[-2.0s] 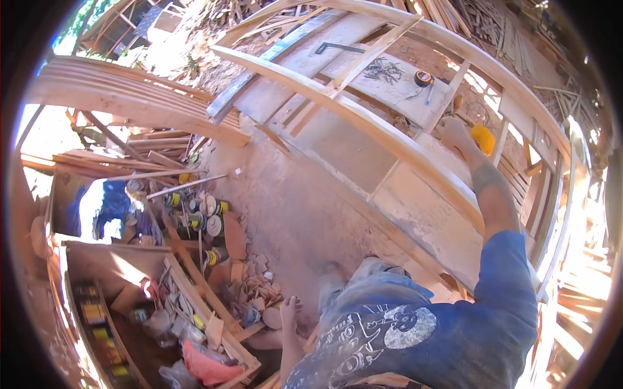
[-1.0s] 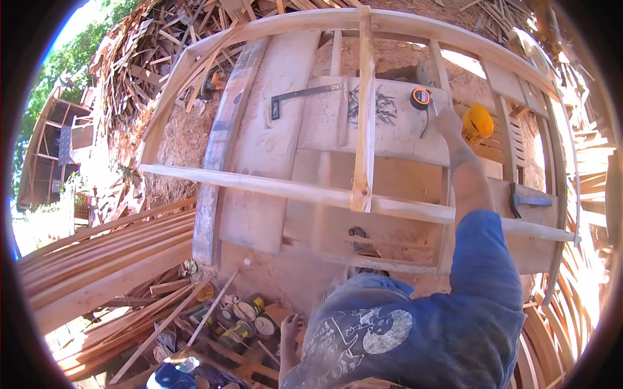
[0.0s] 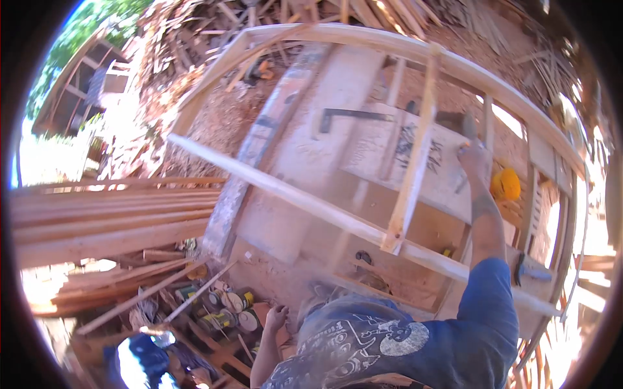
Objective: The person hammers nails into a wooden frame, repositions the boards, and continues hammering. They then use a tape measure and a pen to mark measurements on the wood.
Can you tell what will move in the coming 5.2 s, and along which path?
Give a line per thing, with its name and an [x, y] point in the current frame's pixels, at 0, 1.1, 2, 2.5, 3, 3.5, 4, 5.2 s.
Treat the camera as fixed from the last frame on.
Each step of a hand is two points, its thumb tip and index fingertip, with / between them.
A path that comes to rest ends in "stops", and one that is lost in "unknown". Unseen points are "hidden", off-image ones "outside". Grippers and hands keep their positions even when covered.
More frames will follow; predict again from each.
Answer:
orange and black tape measure: [464, 149] [206, 314] [157, 265] [143, 239] [145, 228] [144, 201] [143, 184] [148, 174]
blue and white pen: [478, 148] [196, 309] [242, 64] [208, 106] [257, 75] [253, 56] [230, 59] [237, 59]
left hand: [286, 308]/[287, 309] [194, 318]/[197, 308] [170, 265]/[174, 266] [143, 236]/[146, 238] [137, 214]/[140, 219] [143, 188]/[144, 194] [149, 179]/[150, 186] [153, 168]/[153, 175]
right hand: [467, 145]/[474, 142] [196, 316]/[204, 313] [236, 49]/[237, 52] [205, 93]/[209, 97] [252, 72]/[259, 76] [248, 56]/[256, 61] [225, 56]/[229, 59] [231, 53]/[238, 56]

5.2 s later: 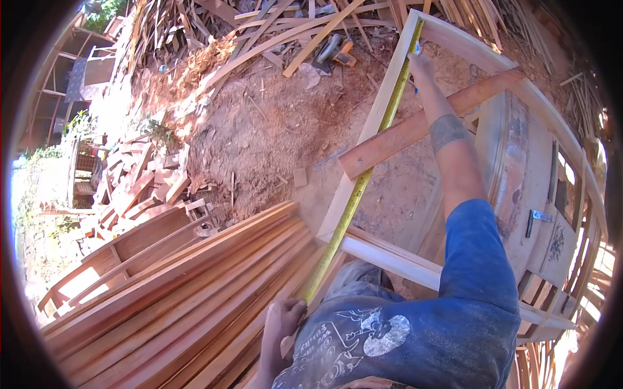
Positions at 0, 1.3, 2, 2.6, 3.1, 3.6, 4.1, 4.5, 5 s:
blue and white pen: [417, 66] [417, 82] [418, 84] hidden hidden [418, 85] [419, 65] [418, 65] [418, 75]
right hand: [408, 52]/[411, 58] [407, 58]/[405, 66] [402, 64]/[401, 71] [403, 65]/[402, 71] [403, 64]/[402, 71] [403, 63]/[403, 70] [410, 53]/[412, 58] stops

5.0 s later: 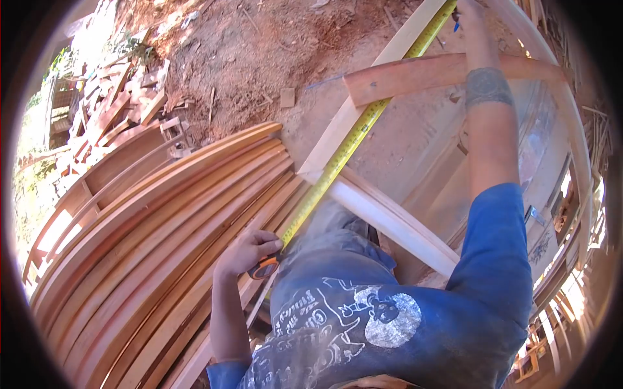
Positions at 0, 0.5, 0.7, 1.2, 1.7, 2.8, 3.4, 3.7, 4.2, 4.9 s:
orange and black tape measure: [265, 266] [263, 268] [264, 268] [263, 266] [262, 264] [271, 335] [296, 357] [346, 369] [383, 379] [428, 373]
blue and white pen: [457, 19] [458, 24] [458, 25] [459, 24] [459, 25] [557, 273] [461, 334] [438, 338] [509, 330] [530, 305]
left hand: [282, 244]/[279, 255] [281, 244]/[277, 257] [282, 245]/[281, 255] [282, 244]/[281, 254] [282, 241]/[275, 255] [273, 324]/[276, 324] [299, 351]/[295, 349] [352, 365]/[348, 362] [388, 376]/[384, 373] [433, 371]/[430, 367]
right hand: outside outside/[460, 4] outside/[460, 3] outside/[460, 4] [464, 0]/[460, 4] [569, 269]/[567, 263] [469, 330]/[466, 328] [437, 339]/[432, 335] [508, 332]/[507, 325] [528, 307]/[524, 303]

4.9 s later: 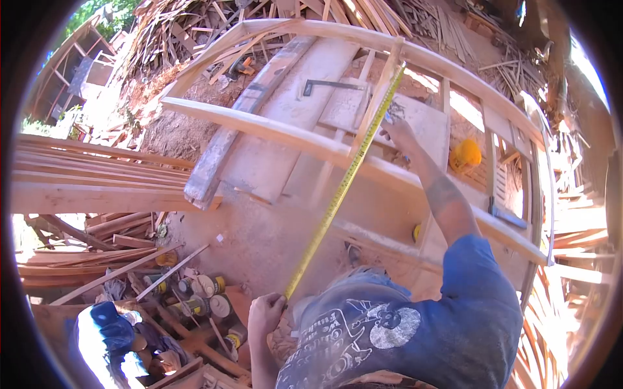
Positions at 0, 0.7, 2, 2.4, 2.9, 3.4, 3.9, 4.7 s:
orange and black tape measure: [280, 309] [347, 222] [355, 205] [356, 198] stops
blue and white pen: [392, 124] [412, 85] [405, 69] [405, 67] [397, 76] [378, 119] stops
left hand: [284, 299]/[283, 299] [347, 221]/[343, 229] [361, 187]/[356, 196] [360, 184]/[355, 193] [355, 186]/[351, 194] stops
right hand: [380, 122]/[383, 133] [404, 75]/[403, 83] [398, 68]/[401, 76] [399, 64]/[403, 73] [393, 69]/[386, 79] [367, 132]/[371, 125] stops

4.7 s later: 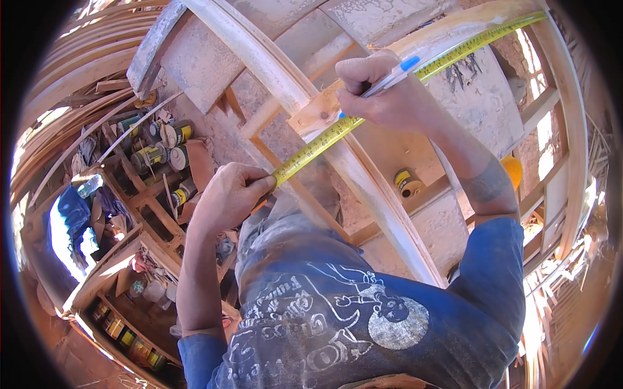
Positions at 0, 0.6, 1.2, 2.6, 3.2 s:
orange and black tape measure: [262, 198] [262, 198] [244, 285] [363, 359] [403, 363]
blue and white pen: [382, 86] [391, 68] [372, 319] [443, 371] [513, 331]
left hand: [271, 182]/[265, 182] [272, 181]/[266, 183] [255, 275]/[251, 271] [373, 355]/[369, 354] [408, 361]/[406, 358]
right hand: [342, 93]/[373, 91] [341, 66]/[359, 78] [344, 329]/[337, 321] [448, 367]/[441, 367] [512, 329]/[509, 324]

